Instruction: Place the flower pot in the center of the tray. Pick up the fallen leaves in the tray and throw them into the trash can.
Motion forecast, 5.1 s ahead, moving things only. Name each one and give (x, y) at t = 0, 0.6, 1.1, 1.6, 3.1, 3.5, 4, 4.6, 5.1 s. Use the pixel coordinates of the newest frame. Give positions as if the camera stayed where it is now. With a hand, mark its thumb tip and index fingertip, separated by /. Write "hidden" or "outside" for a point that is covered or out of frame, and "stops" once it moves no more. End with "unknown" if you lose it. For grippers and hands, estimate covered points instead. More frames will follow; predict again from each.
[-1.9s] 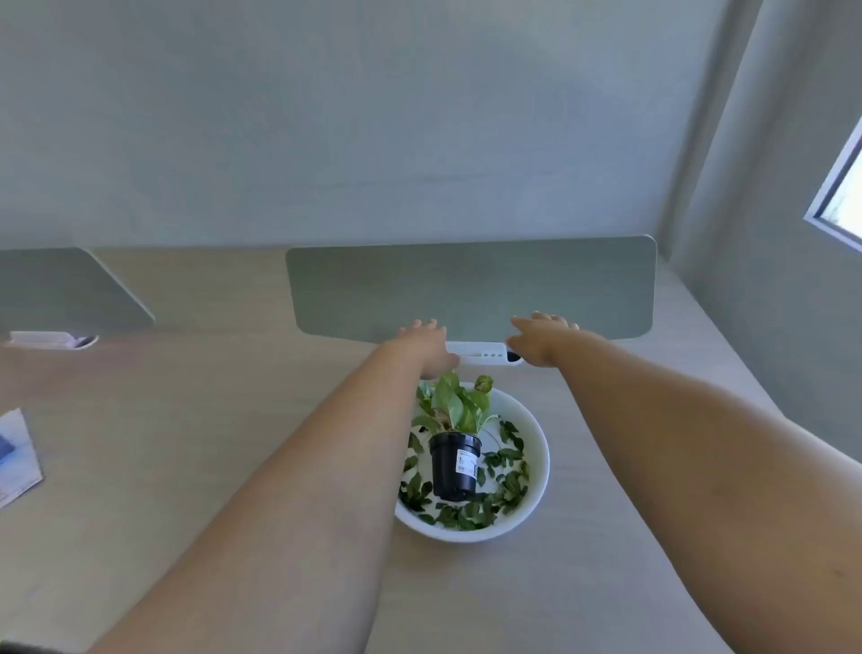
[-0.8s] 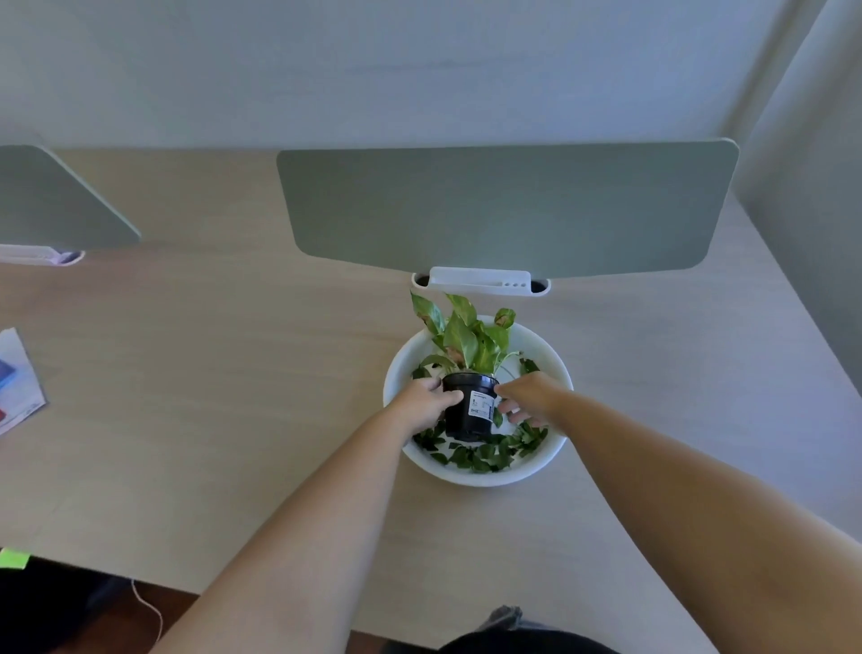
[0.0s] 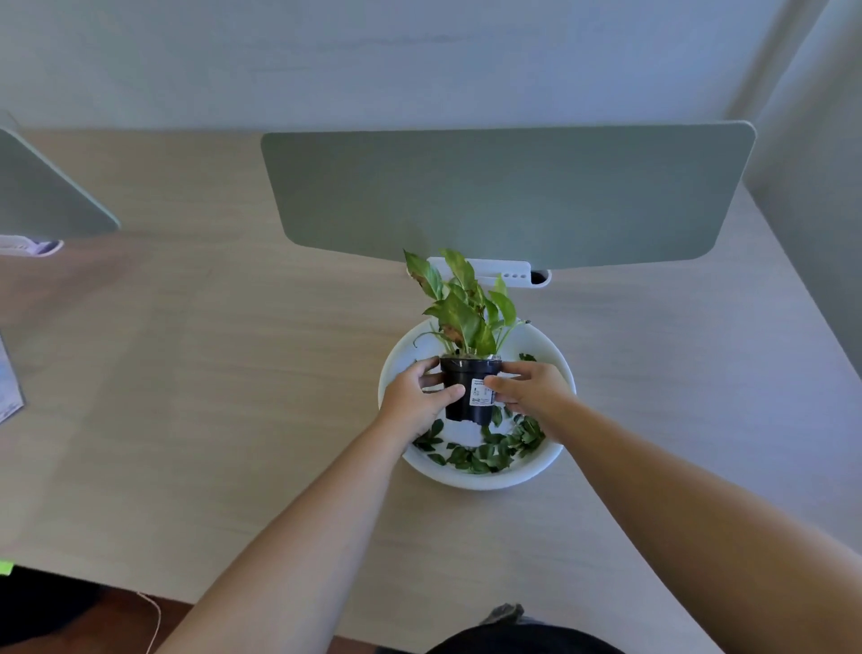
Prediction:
bunch of fallen green leaves: (430, 437) (430, 437) (430, 437) (430, 437) (430, 437) (430, 437) (430, 437) (426, 429) (448, 438)
left hand: (463, 388)/(438, 359) (446, 388)/(447, 362) (441, 401)/(443, 394) (455, 391)/(445, 389) (447, 382)/(441, 385) (442, 381)/(444, 383) (411, 438)/(416, 428) (436, 440)/(429, 411) (469, 462)/(442, 421)
right hand: (484, 382)/(490, 369) (495, 371)/(491, 365) (495, 382)/(492, 384) (493, 390)/(508, 365) (513, 376)/(501, 368) (513, 381)/(505, 369) (546, 419)/(529, 415) (518, 434)/(513, 399) (518, 444)/(503, 427)

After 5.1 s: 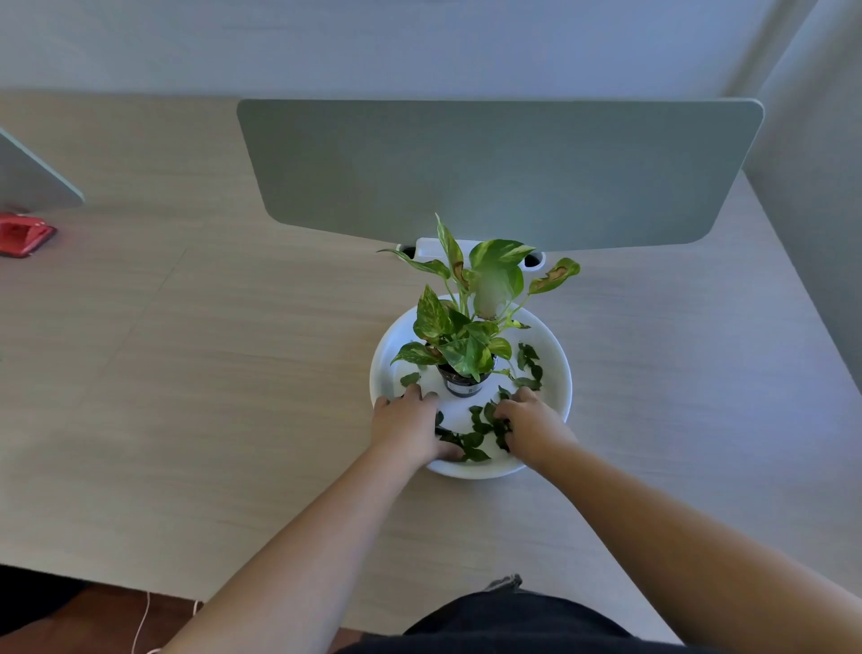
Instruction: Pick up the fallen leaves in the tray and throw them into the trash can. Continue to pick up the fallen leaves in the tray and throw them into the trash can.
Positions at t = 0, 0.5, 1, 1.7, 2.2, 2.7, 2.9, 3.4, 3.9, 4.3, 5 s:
bunch of fallen green leaves: (442, 429) (435, 429) (415, 398) (630, 538) outside outside outside hidden hidden hidden hidden
bunch of fallen green leaves: (501, 423) (507, 410) (499, 412) (665, 539) outside outside outside hidden hidden hidden hidden
left hand: (462, 451)/(434, 408) (427, 416)/(439, 416) (425, 405)/(428, 396) (584, 500)/(588, 489) outside outside outside outside outside (593, 522)/(599, 513) (419, 413)/(425, 380)
right hand: (511, 432)/(496, 414) (515, 410)/(511, 403) (508, 414)/(512, 407) (665, 536)/(674, 528) outside outside outside outside outside (707, 552)/(689, 517) (527, 427)/(514, 409)

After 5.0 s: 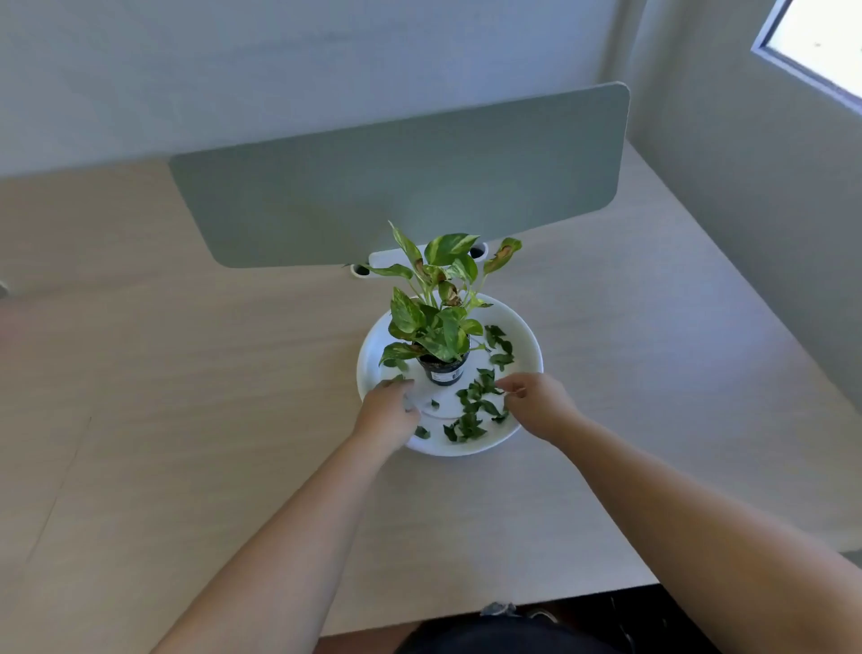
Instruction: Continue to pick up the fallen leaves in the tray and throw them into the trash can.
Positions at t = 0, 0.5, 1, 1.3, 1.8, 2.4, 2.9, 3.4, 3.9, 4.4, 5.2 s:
small bunch of fallen green leaves: (409, 396) (409, 396) (417, 413) (411, 411) (413, 411) (418, 411) (414, 407) (412, 399) (569, 444) (801, 587) (803, 652)
bunch of fallen green leaves: (477, 398) (466, 408) (467, 422) (467, 423) (456, 431) (452, 427) (470, 413) (506, 392) (625, 434) (821, 598) outside
left hand: (414, 407)/(411, 378) (430, 419)/(424, 391) (437, 417)/(437, 386) (430, 414)/(417, 415) (427, 427)/(407, 397) (417, 428)/(413, 409) (403, 412)/(412, 419) (418, 389)/(415, 383) (575, 435)/(575, 425) (800, 594)/(806, 583) (861, 637)/(839, 624)
right hand: (512, 392)/(496, 381) (470, 407)/(459, 383) (475, 399)/(454, 391) (476, 396)/(461, 401) (461, 407)/(458, 414) (453, 426)/(457, 416) (472, 398)/(465, 397) (506, 384)/(509, 376) (629, 428)/(635, 422) (830, 594)/(849, 591) outside

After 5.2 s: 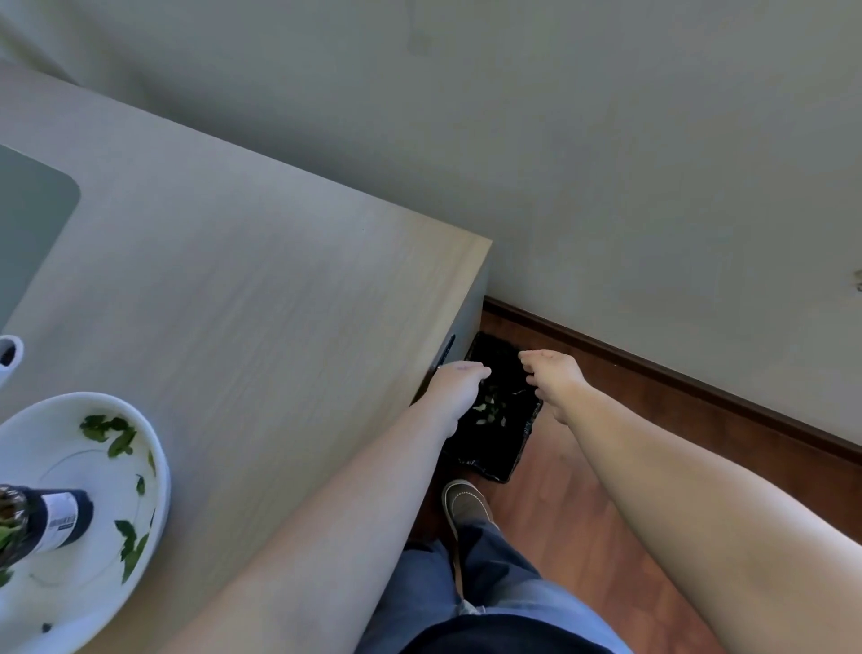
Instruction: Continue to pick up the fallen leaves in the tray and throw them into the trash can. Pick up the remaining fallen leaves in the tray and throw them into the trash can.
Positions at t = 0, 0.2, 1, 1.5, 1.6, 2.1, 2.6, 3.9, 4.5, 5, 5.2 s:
small bunch of fallen green leaves: (129, 547) (129, 547) (129, 547) (129, 547) (129, 547) (129, 547) (129, 547) (115, 565) (109, 570) (102, 573) (111, 565)
small bunch of fallen green leaves: (121, 441) (121, 441) (121, 441) (121, 441) (121, 441) (121, 441) (121, 441) (121, 441) (146, 519) stops
left hand: (490, 369)/(488, 365) (479, 359)/(479, 357) (181, 466)/(188, 455) (32, 641)/(37, 636) (31, 634)/(47, 628) (112, 574)/(119, 593) (61, 606)/(32, 583) (75, 582)/(105, 563) (73, 577)/(90, 563) (81, 570)/(56, 577) (105, 560)/(54, 570)
right hand: (525, 357)/(516, 355) (519, 349)/(515, 351) (244, 402)/(224, 409) (120, 478)/(119, 484) (128, 480)/(128, 476) (151, 493)/(161, 485) (152, 534)/(149, 507) (137, 542)/(133, 531) (122, 526)/(114, 536) (105, 539)/(122, 506) (115, 556)/(126, 504)

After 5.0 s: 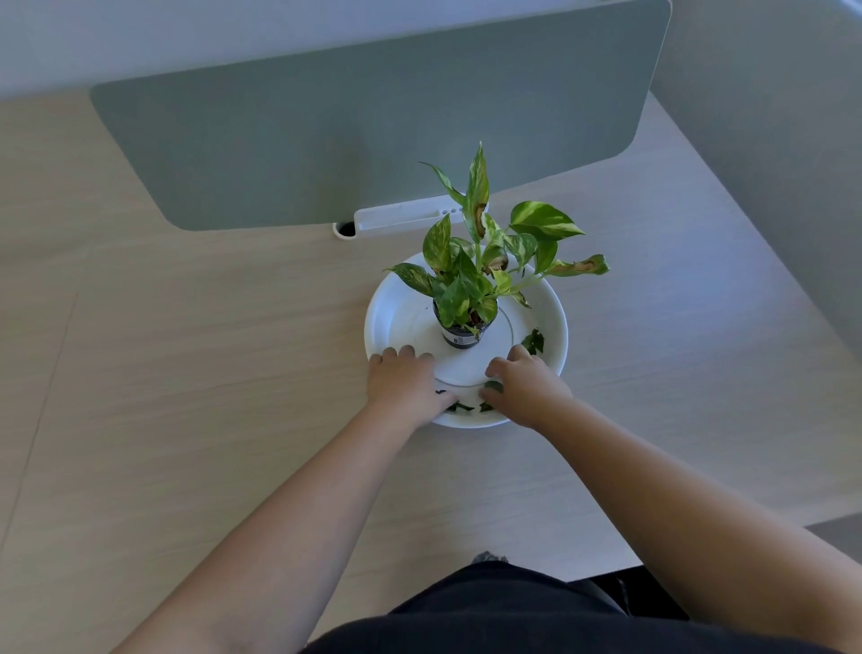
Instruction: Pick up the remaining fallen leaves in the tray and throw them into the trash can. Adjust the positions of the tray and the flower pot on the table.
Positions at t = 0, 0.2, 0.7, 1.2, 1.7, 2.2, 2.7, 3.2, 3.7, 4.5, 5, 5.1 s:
small bunch of fallen green leaves: (448, 401) (450, 399) (440, 395) (429, 391) (446, 377) (625, 439) (844, 609) (830, 598) hidden hidden hidden hidden
small bunch of fallen green leaves: (492, 390) (486, 390) (493, 395) (493, 385) (518, 369) (678, 446) outside (859, 619) (806, 615) hidden hidden hidden
left hand: (457, 391)/(425, 374) (466, 399)/(422, 366) (425, 394)/(424, 380) (418, 397)/(426, 394) (447, 387)/(445, 378) (629, 458)/(632, 446) (850, 629)/outside (861, 611)/(857, 596) (857, 576)/outside (581, 438)/(589, 447) (485, 415)/(495, 427) (468, 414)/(474, 425)
right hand: (482, 388)/(491, 374) (470, 401)/(493, 375) (509, 391)/(498, 393) (503, 386)/(498, 387) (514, 379)/(518, 372) (669, 442)/(681, 435) outside outside outside/(857, 615) (682, 440)/(660, 433) (590, 378)/(577, 376) (575, 366)/(565, 364)

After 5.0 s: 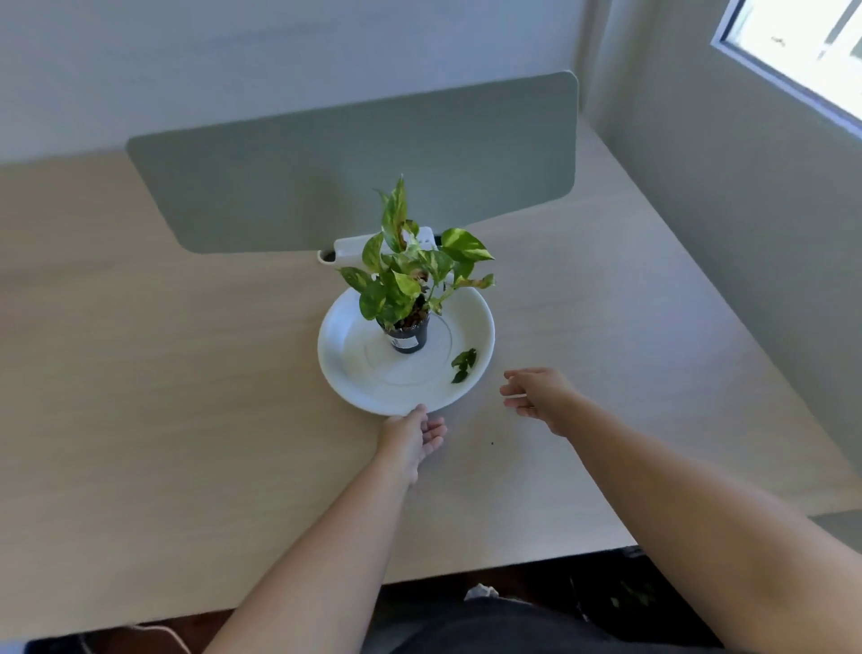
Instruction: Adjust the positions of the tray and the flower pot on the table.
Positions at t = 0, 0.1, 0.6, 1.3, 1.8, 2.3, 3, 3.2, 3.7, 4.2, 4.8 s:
small clump of dark green leaves: (463, 364) (463, 364) (463, 364) (463, 364) (376, 381) (383, 389) (393, 402) (393, 398) (393, 400) (396, 400) (389, 405)
small clump of dark green leaves: hidden hidden hidden hidden (470, 348) (470, 348) (466, 370) (466, 374) (464, 386) (461, 388) (460, 380)
left hand: (419, 409)/(426, 419) (405, 408)/(408, 417) (337, 386)/(340, 392) (380, 368)/(367, 355) (387, 394)/(373, 359) (381, 391)/(372, 370) (395, 398)/(381, 381) (408, 398)/(390, 391) (406, 399)/(391, 394) (408, 400)/(389, 392) (378, 389)/(382, 393)
right hand: (514, 380)/(506, 379) (503, 368)/(496, 368) (468, 349)/(470, 344) (443, 391)/(447, 386) (480, 359)/(479, 358) (479, 366)/(500, 346) (474, 357)/(450, 345) (472, 369)/(443, 353) (468, 371)/(453, 350) (461, 365)/(460, 360) (472, 375)/(472, 379)

